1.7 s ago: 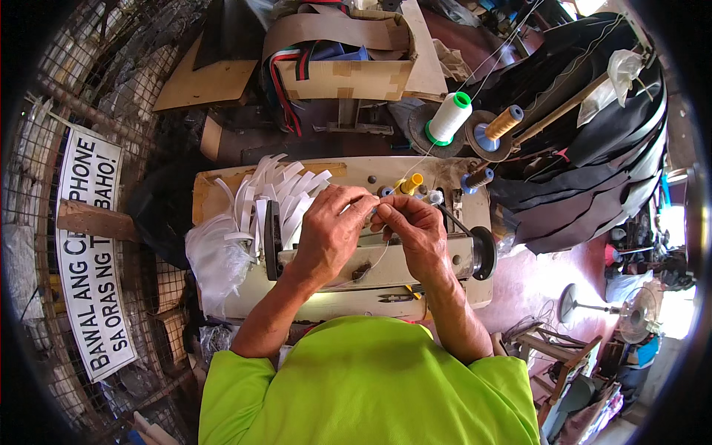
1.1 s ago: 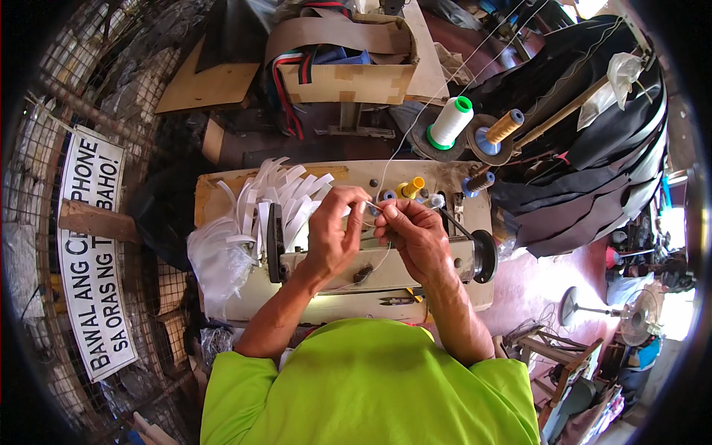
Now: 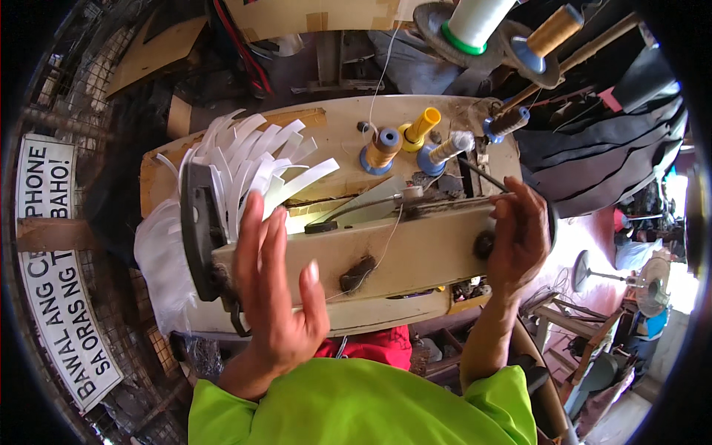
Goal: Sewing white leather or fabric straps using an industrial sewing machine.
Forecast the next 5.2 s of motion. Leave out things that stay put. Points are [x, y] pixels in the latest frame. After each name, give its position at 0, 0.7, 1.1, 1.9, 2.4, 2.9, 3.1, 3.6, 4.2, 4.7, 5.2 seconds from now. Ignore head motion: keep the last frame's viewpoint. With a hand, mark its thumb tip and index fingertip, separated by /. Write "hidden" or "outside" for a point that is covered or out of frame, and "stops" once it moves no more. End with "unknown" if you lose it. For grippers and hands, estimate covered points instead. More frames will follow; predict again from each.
purple thread snips: [414, 294] [414, 294] [414, 294] [414, 294] [414, 294] [392, 291] [393, 293] [264, 303] [353, 316] [366, 351] [366, 351]
white sewing thread: [392, 231] [392, 231] [392, 231] [392, 231] [270, 268] [259, 266] [263, 262] [252, 274] [255, 270] [273, 263] [252, 292]
left hand: [297, 264]/[270, 212] [297, 438]/[293, 444] [269, 292]/[265, 285] [269, 268]/[267, 268] [271, 268]/[269, 261] [254, 258]/[248, 250] [256, 255]/[254, 248] [244, 265]/[243, 266] [245, 262]/[242, 258] [274, 253]/[271, 254] [253, 275]/[252, 271]
right hand: [500, 204]/[513, 182] [381, 293]/[380, 284] [356, 290]/[356, 284] [328, 299]/[324, 293] [354, 294]/[352, 286] [409, 296]/[408, 284] [408, 293]/[407, 283] [280, 285]/[282, 275] [374, 292]/[373, 283] [365, 295]/[365, 289] [270, 277]/[263, 268]

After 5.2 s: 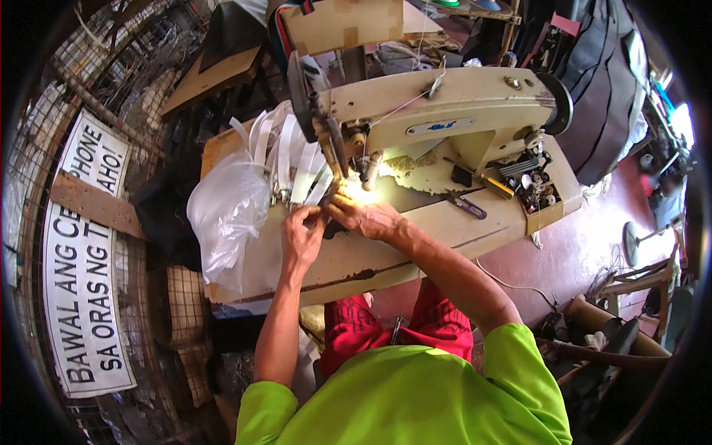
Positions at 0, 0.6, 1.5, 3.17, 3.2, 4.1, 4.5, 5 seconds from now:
white sewing thread: [325, 207] [342, 206] [339, 253] [336, 241] [335, 242] [326, 266] [324, 270] [337, 271]
left hand: [321, 214]/[319, 211] [336, 217]/[336, 208] [305, 192]/[313, 184] [326, 269]/[332, 268] [325, 271]/[331, 270] [319, 333]/[324, 335] [311, 338]/[309, 343] [315, 349]/[315, 356]
right hand: [339, 216]/[332, 206] [380, 264]/[376, 258] [383, 185]/[369, 170] [353, 177]/[363, 203] [355, 174]/[366, 201] [356, 179]/[358, 203] [376, 151]/[379, 181] [368, 142]/[365, 167]

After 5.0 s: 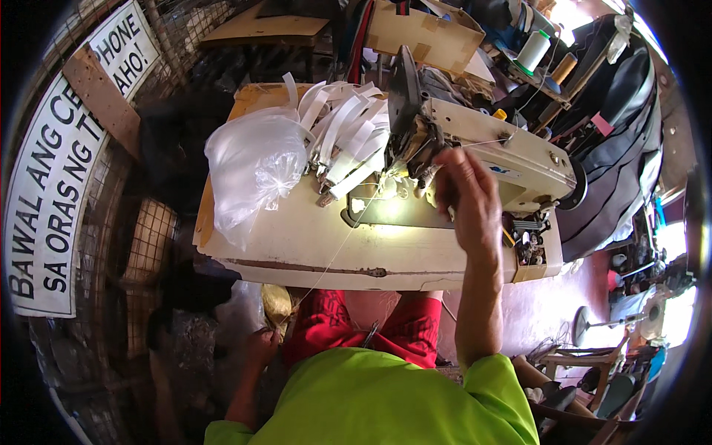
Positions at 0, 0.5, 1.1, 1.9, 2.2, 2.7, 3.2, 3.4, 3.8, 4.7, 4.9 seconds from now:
purple thread snips: [475, 239] [475, 239] [475, 239] [475, 239] [475, 239] [475, 239] [475, 239] [475, 239] [468, 230] [479, 301] [447, 302]
white sewing thread: [332, 260] [335, 267] [337, 267] [378, 261] [440, 265] [440, 280] [442, 278] [443, 269] [433, 266] [393, 214] [386, 207]
left hand: [278, 332]/[274, 339] [273, 351]/[267, 356] [260, 370]/[257, 375] [251, 362]/[251, 362] [389, 319]/[400, 313] [469, 356]/[481, 350] [423, 250]/[427, 246] [422, 253]/[426, 250] [425, 257]/[430, 253] [416, 249]/[420, 247] [402, 237]/[407, 233]
right hand: [459, 158]/[443, 177] [454, 170]/[440, 186] [420, 184]/[412, 208] [394, 272]/[385, 274] [490, 298]/[484, 299] [472, 336]/[466, 337] [514, 339]/[510, 344] [499, 334]/[502, 320] [469, 240]/[476, 227] [472, 305]/[477, 300] [445, 305]/[447, 298]

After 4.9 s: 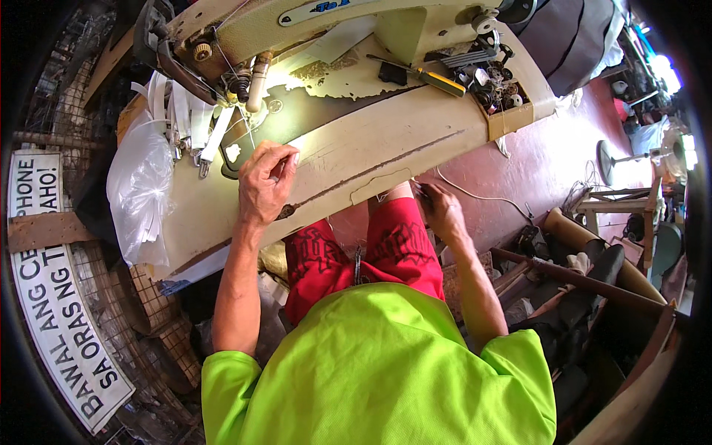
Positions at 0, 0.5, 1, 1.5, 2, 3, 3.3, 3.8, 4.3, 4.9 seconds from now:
purple thread snips: [422, 192] [423, 172] [424, 145] [425, 114] [432, 113] [417, 112] [411, 111] stops
white sewing thread: [253, 139] [226, 134] [236, 114] [247, 105] [249, 104] [252, 103] [252, 103] [254, 111] [242, 109] [231, 143]
left hand: [295, 156]/[296, 149] [267, 157]/[264, 152] [242, 114]/[242, 108] [250, 118]/[249, 107] [248, 115]/[249, 111] [249, 115]/[249, 112] [249, 122]/[251, 108] [248, 123]/[251, 109] [241, 131]/[238, 114] [249, 143]/[233, 118]
right hand: [421, 197]/[421, 187] [489, 202]/[491, 203] [521, 163]/[524, 144] [411, 105]/[408, 91] [417, 105]/[414, 93] unknown

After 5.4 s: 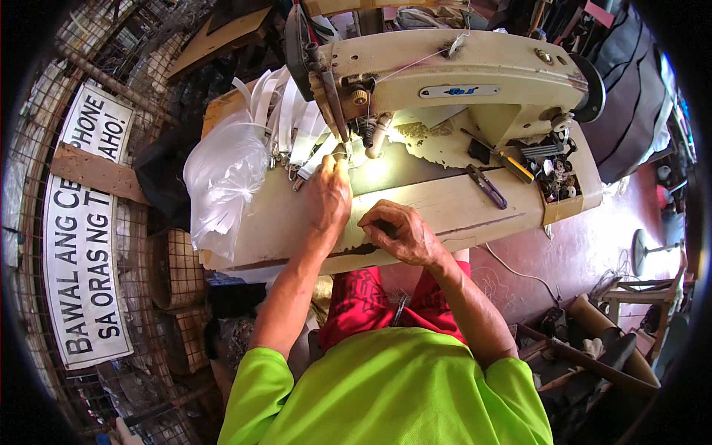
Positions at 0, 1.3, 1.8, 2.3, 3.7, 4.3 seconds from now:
white sewing thread: [350, 189] [410, 68] stops
white strap: hidden [206, 245] [380, 212] [428, 178] [407, 194] [427, 202]
left hand: [342, 174]/[341, 167] [223, 256]/[214, 246] [306, 305]/[303, 301] [255, 324]/[252, 322] [354, 166]/[357, 165] [356, 170]/[358, 163]
right hand: [371, 233]/[366, 228] [352, 238]/[342, 219] [390, 230]/[387, 224] [425, 190]/[434, 184] [381, 178]/[385, 170] [373, 183]/[374, 172]

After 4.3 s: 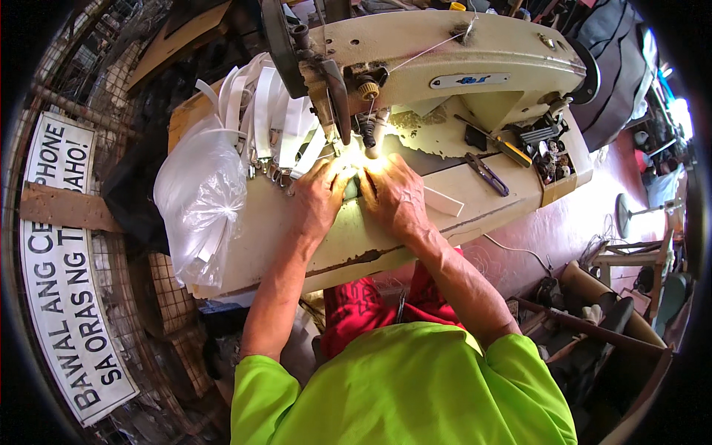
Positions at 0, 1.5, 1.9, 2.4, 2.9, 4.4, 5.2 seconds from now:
white strap: [428, 197] [315, 216] [336, 202] [333, 215] [367, 230] [408, 206] [410, 202]
left hand: [347, 169]/[348, 162] [355, 176]/[367, 170] [360, 180]/[369, 167] [359, 178]/[361, 168] [361, 179]/[362, 166] [358, 179]/[358, 173] [358, 180]/[359, 171]
right hand: [367, 182]/[368, 170] [372, 176]/[370, 174] [378, 172]/[376, 176] [371, 181]/[368, 180] [372, 176]/[370, 177] [369, 177]/[368, 184] [369, 183]/[366, 185]

